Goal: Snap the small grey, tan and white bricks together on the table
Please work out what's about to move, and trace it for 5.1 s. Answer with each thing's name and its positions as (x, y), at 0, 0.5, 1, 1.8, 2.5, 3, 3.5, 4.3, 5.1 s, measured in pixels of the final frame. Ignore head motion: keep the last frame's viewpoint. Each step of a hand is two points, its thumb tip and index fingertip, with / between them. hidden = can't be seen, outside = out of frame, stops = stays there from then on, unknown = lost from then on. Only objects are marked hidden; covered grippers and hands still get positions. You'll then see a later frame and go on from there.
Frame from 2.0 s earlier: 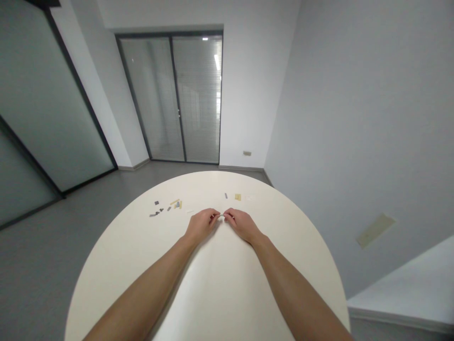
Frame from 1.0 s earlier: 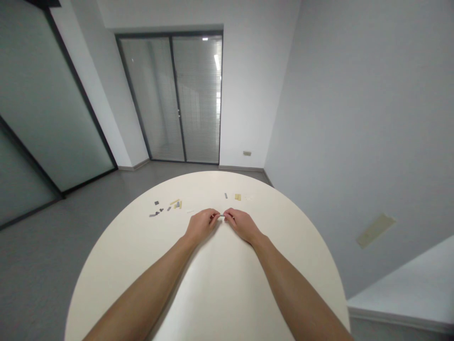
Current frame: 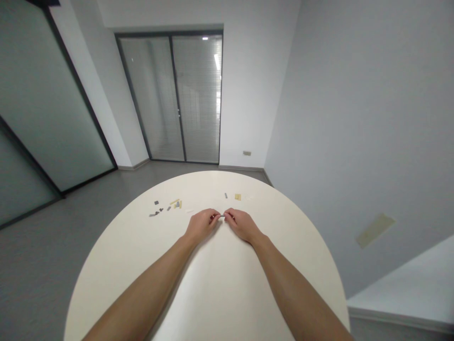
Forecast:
right hand: (226, 215)/(224, 218) (226, 215)/(224, 218) (225, 215)/(224, 218) (225, 215)/(223, 218) (225, 215)/(223, 218) (225, 216)/(222, 216) (225, 217)/(222, 216) (231, 213)/(230, 213) (236, 213)/(234, 212)

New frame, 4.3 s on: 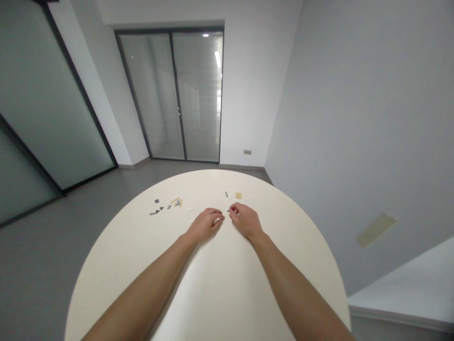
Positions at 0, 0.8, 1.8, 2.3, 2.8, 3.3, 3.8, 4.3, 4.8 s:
small grey brick: (229, 210) (231, 210) (226, 207) (223, 199) stops
left hand: (222, 221)/(225, 220) (221, 221)/(225, 220) (222, 221)/(225, 219) (222, 221)/(226, 220) (221, 221)/(226, 221) (222, 221)/(225, 219) (211, 214)/(204, 206) (211, 212)/(217, 203) (213, 219)/(214, 216)
right hand: (231, 211)/(230, 212) (236, 212)/(234, 211) (229, 216)/(227, 209) (228, 209)/(225, 200) (228, 204)/(226, 196) (231, 213)/(229, 207) stops

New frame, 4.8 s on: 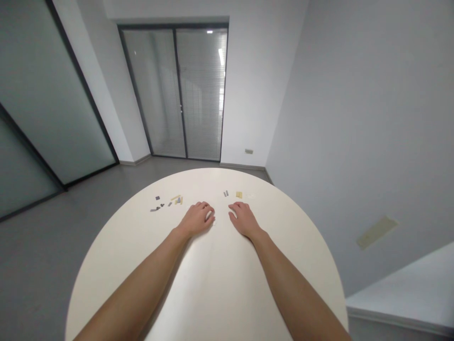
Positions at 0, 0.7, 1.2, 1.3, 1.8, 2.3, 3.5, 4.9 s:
right hand: (231, 212)/(229, 206) (221, 216)/(221, 214) (223, 215)/(222, 213) stops

